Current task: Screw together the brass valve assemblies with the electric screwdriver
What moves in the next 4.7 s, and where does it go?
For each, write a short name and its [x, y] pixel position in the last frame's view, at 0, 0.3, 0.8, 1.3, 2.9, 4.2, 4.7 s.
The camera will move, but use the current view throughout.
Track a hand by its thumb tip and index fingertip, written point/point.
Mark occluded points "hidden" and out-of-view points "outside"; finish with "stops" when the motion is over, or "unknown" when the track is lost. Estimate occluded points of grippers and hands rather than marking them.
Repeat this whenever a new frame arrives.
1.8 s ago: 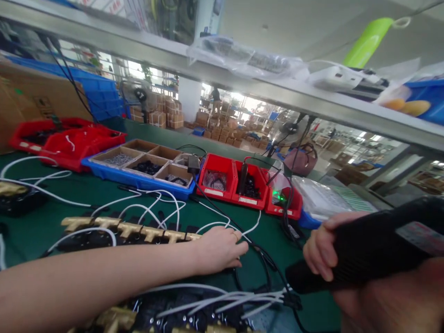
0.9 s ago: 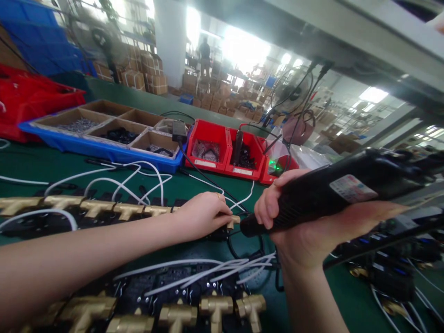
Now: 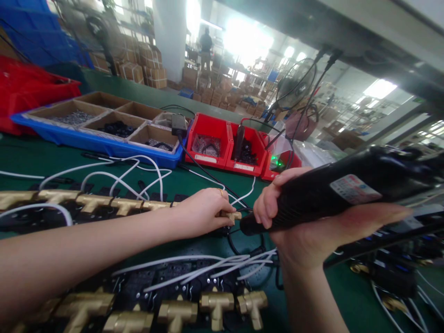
black electric screwdriver: [333, 192] [336, 191] [338, 194] [326, 191] hidden [288, 183] [280, 187]
left hand: [231, 224]/[233, 223] [232, 224]/[231, 224] [232, 215]/[233, 219] [229, 217]/[231, 224] [225, 217]/[225, 226] [209, 225]/[216, 225] [211, 226]/[211, 229]

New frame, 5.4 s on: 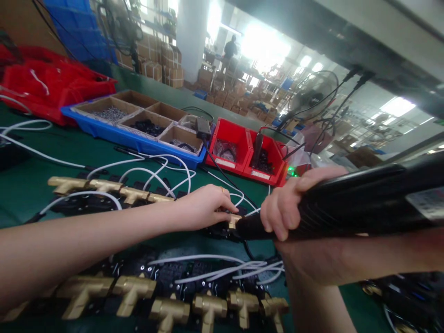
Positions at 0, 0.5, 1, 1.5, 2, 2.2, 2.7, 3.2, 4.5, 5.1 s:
black electric screwdriver: [325, 199] [310, 193] [305, 195] [303, 196] [295, 194] [285, 188] [302, 185] [275, 185] [305, 187] [236, 170]
left hand: [233, 221]/[238, 225] [227, 217]/[226, 230] [225, 218]/[228, 230] [224, 218]/[228, 230] [225, 219]/[227, 230] [222, 218]/[227, 227] [218, 216]/[222, 223] [211, 221]/[215, 226] [211, 220]/[217, 225] [204, 212]/[203, 220]

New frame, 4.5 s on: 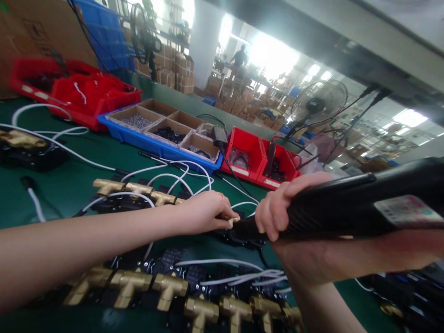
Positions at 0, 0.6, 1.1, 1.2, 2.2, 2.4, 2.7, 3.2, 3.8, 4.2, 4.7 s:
black electric screwdriver: [354, 205] [291, 188] [282, 186] [278, 186] [273, 187] [273, 187] [270, 184] [301, 186] [224, 173] stops
left hand: [229, 226]/[236, 230] [222, 217]/[222, 225] [220, 218]/[222, 226] [220, 218]/[221, 226] [208, 223]/[215, 226] [209, 223]/[217, 226] [211, 224]/[214, 228] [210, 221]/[216, 225] [198, 212]/[199, 222] stops

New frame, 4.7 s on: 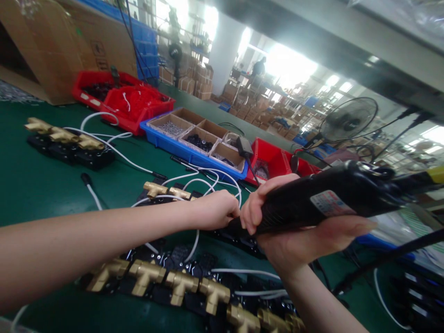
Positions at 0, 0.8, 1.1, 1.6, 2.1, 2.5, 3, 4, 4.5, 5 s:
black electric screwdriver: [313, 199] [327, 190] [308, 188] [297, 192] [296, 192] [296, 181] [259, 178] [247, 181] [272, 178] [256, 175]
left hand: [228, 220]/[231, 228] [225, 218]/[233, 220] [220, 223]/[226, 224] [219, 224]/[226, 228] [220, 225]/[224, 225] [218, 214]/[220, 220] unknown

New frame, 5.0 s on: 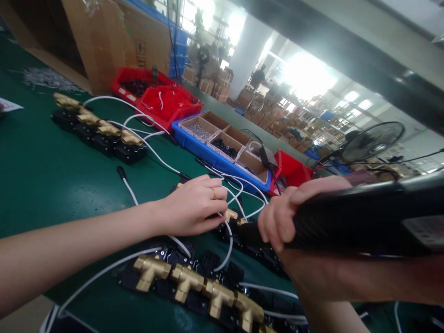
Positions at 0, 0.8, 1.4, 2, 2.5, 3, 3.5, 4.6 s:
black electric screwdriver: [374, 215] [347, 205] [339, 205] [338, 200] [328, 198] [366, 206] [316, 193] [318, 193]
left hand: [225, 215]/[217, 217] [229, 223]/[235, 221] [227, 223]/[230, 226] [229, 224]/[234, 227] [229, 224]/[232, 226] [227, 220]/[232, 223] [218, 215]/[218, 226] [219, 215]/[219, 224]

